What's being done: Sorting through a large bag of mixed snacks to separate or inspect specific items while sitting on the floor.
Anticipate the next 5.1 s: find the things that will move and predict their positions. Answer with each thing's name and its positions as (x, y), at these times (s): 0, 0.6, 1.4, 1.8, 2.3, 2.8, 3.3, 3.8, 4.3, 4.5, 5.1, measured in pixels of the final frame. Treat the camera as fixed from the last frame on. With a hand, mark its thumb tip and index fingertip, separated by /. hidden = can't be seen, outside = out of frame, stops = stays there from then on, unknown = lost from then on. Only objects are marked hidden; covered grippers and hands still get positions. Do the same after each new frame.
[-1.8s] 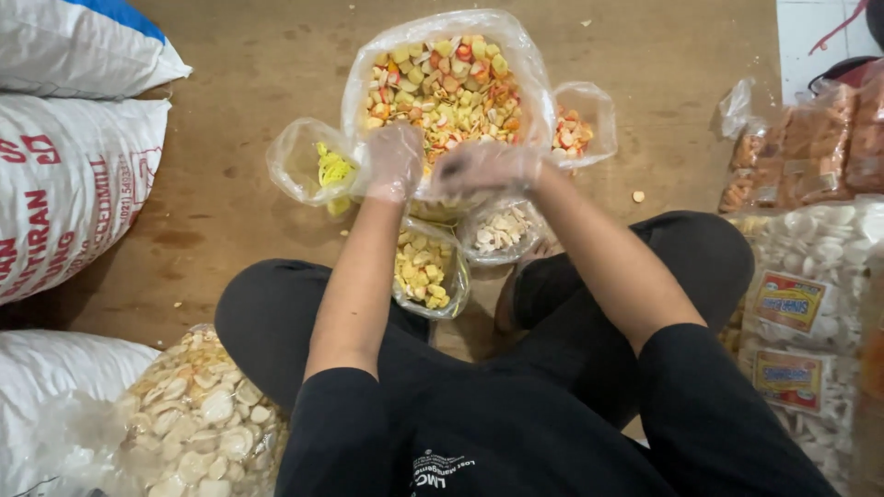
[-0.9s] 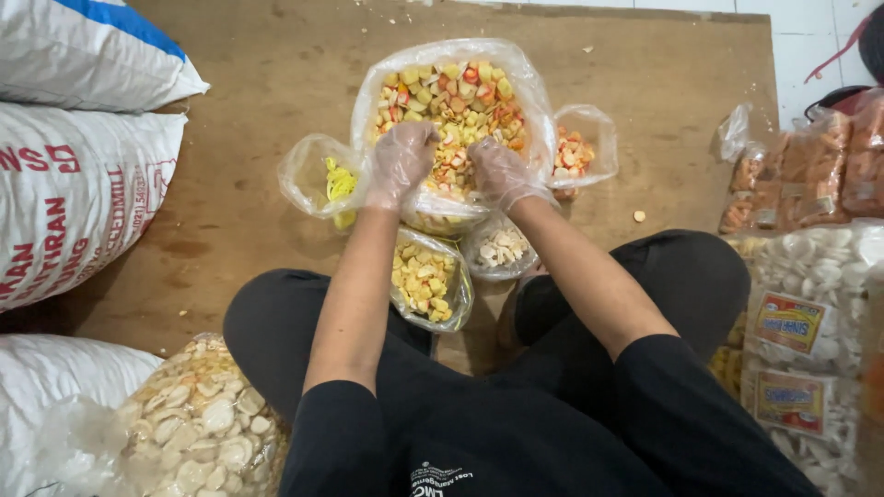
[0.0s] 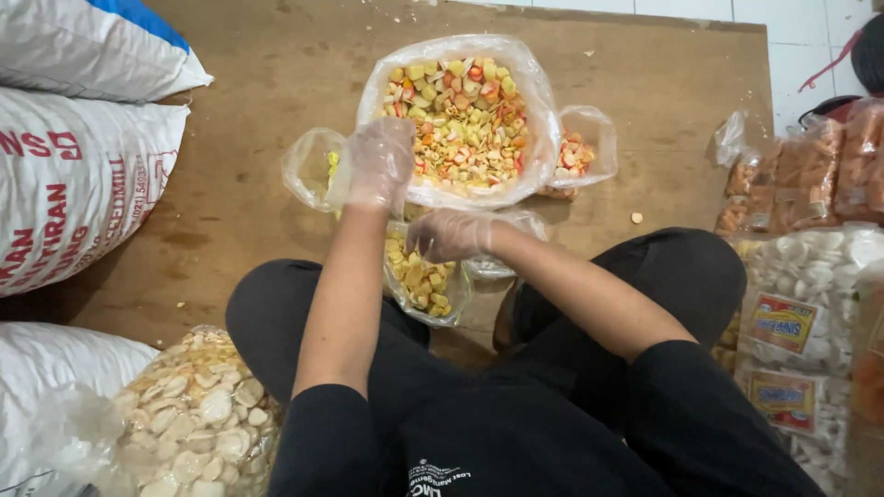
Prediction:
left hand: (399, 138)/(403, 141) (399, 145)/(387, 135) (390, 126)/(383, 126) (389, 135)/(383, 132) (377, 125)/(379, 131) (378, 121)/(389, 110) (418, 121)/(423, 105) (421, 122)/(432, 119) (407, 137)/(398, 137) (400, 134)/(389, 133) (418, 133)/(406, 138)
right hand: (431, 259)/(413, 252) (456, 167)/(452, 163) (465, 160)/(453, 152) (461, 166)/(453, 152) (460, 170)/(456, 158) (466, 166)/(454, 152) (454, 150)/(447, 127) (489, 102)/(486, 91) (599, 76)/(583, 64) (584, 72)/(578, 66) (469, 143)/(462, 128)

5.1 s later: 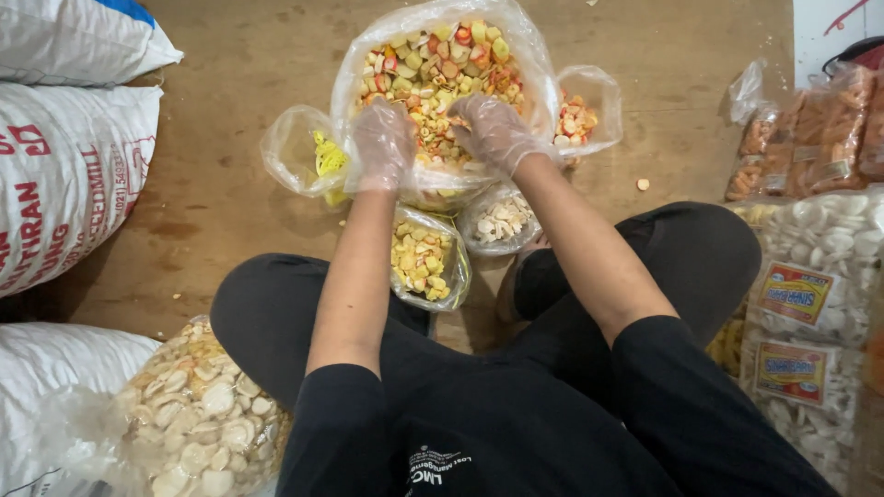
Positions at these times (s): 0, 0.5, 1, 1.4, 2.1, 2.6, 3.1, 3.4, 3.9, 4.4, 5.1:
red-edged cracker piece: hidden (458, 80) (582, 48) hidden hidden hidden hidden hidden hidden hidden hidden
yellow cracker piece: hidden hidden hidden hidden hidden hidden hidden hidden hidden (455, 149) (467, 173)
left hand: (407, 120)/(395, 126) (445, 96)/(447, 103) (421, 125)/(418, 105) (414, 129)/(408, 119) (411, 133)/(415, 129) (415, 128)/(420, 125) (416, 125)/(421, 117) (411, 124)/(419, 117) (427, 126)/(428, 127) (432, 162)/(436, 158) (423, 142)/(434, 142)
right hand: (460, 128)/(451, 113) (452, 92)/(447, 79) (572, 50)/(575, 42) (545, 57)/(554, 39) (454, 121)/(441, 103) (432, 136)/(441, 113) (435, 145)/(446, 116) (427, 142)/(441, 139) (443, 141)/(452, 123) (449, 174)/(444, 151) (474, 190)/(475, 170)

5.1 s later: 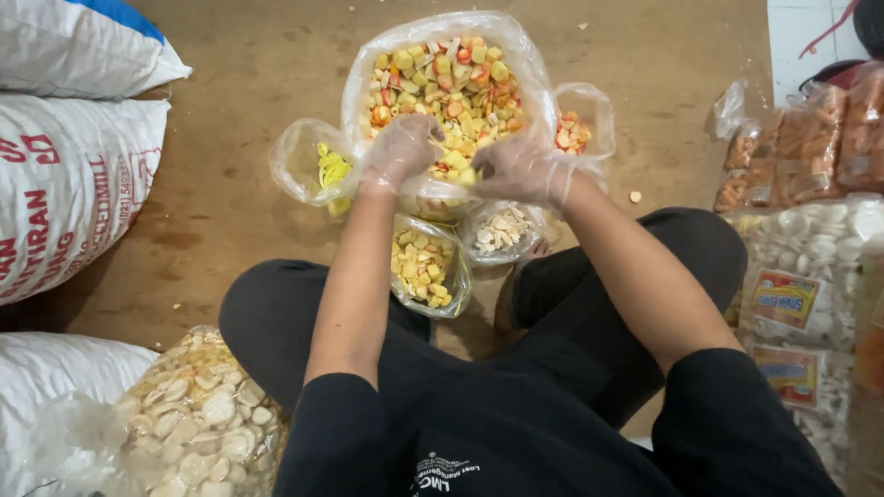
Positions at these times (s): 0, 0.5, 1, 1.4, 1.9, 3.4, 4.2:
left hand: (424, 146)/(435, 146) (427, 156)/(430, 160) (414, 192)/(410, 193) (433, 141)/(432, 148) (448, 156)/(447, 154) (387, 157)/(384, 161) (414, 151)/(410, 152)
right hand: (475, 194)/(477, 175) (459, 216)/(460, 215) (474, 155)/(467, 147) (453, 173)/(456, 157) (450, 175)/(453, 149) (444, 231)/(432, 217) (445, 170)/(438, 159)

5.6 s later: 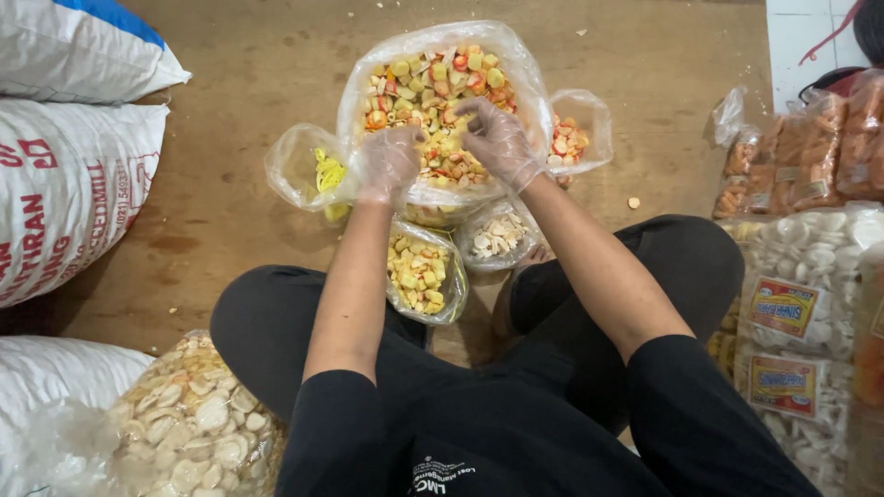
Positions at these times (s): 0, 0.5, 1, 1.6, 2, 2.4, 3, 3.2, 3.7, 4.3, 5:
left hand: (417, 143)/(419, 143) (400, 167)/(391, 177) (400, 146)/(408, 150) (382, 143)/(384, 148) (392, 148)/(392, 149) (384, 148)/(389, 152) (384, 146)/(389, 152) (384, 148)/(389, 153) (399, 147)/(410, 142) (427, 134)/(432, 127) (413, 161)/(415, 164)
right hand: (462, 145)/(454, 120) (463, 122)/(460, 106) (414, 234)/(405, 228) (416, 187)/(402, 170) (413, 190)/(422, 185) (444, 187)/(440, 179) (451, 139)/(443, 125) (446, 140)/(439, 133) (425, 180)/(421, 168) (503, 89)/(498, 82) (455, 130)/(463, 124)

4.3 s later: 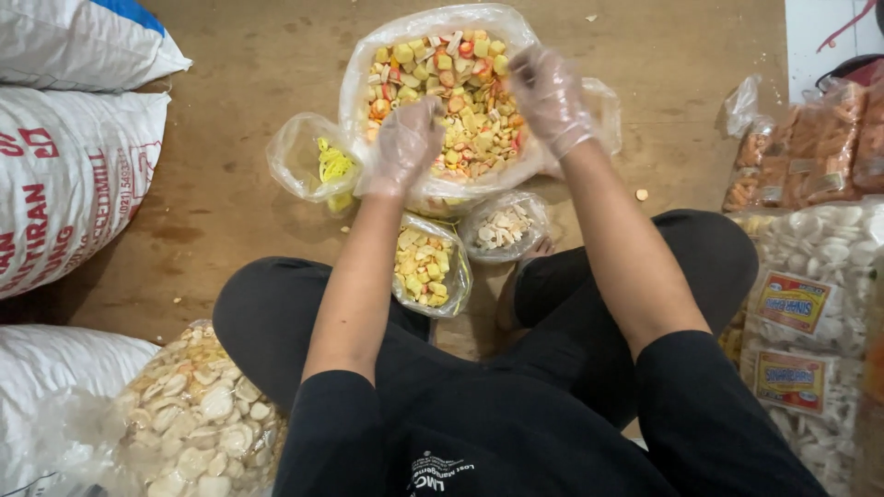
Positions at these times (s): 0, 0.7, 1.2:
left hand: (436, 124)/(441, 117) (421, 151)/(423, 154) (427, 148)/(432, 156)
right hand: (515, 77)/(509, 70) (464, 119)/(472, 113) (451, 165)/(455, 152)

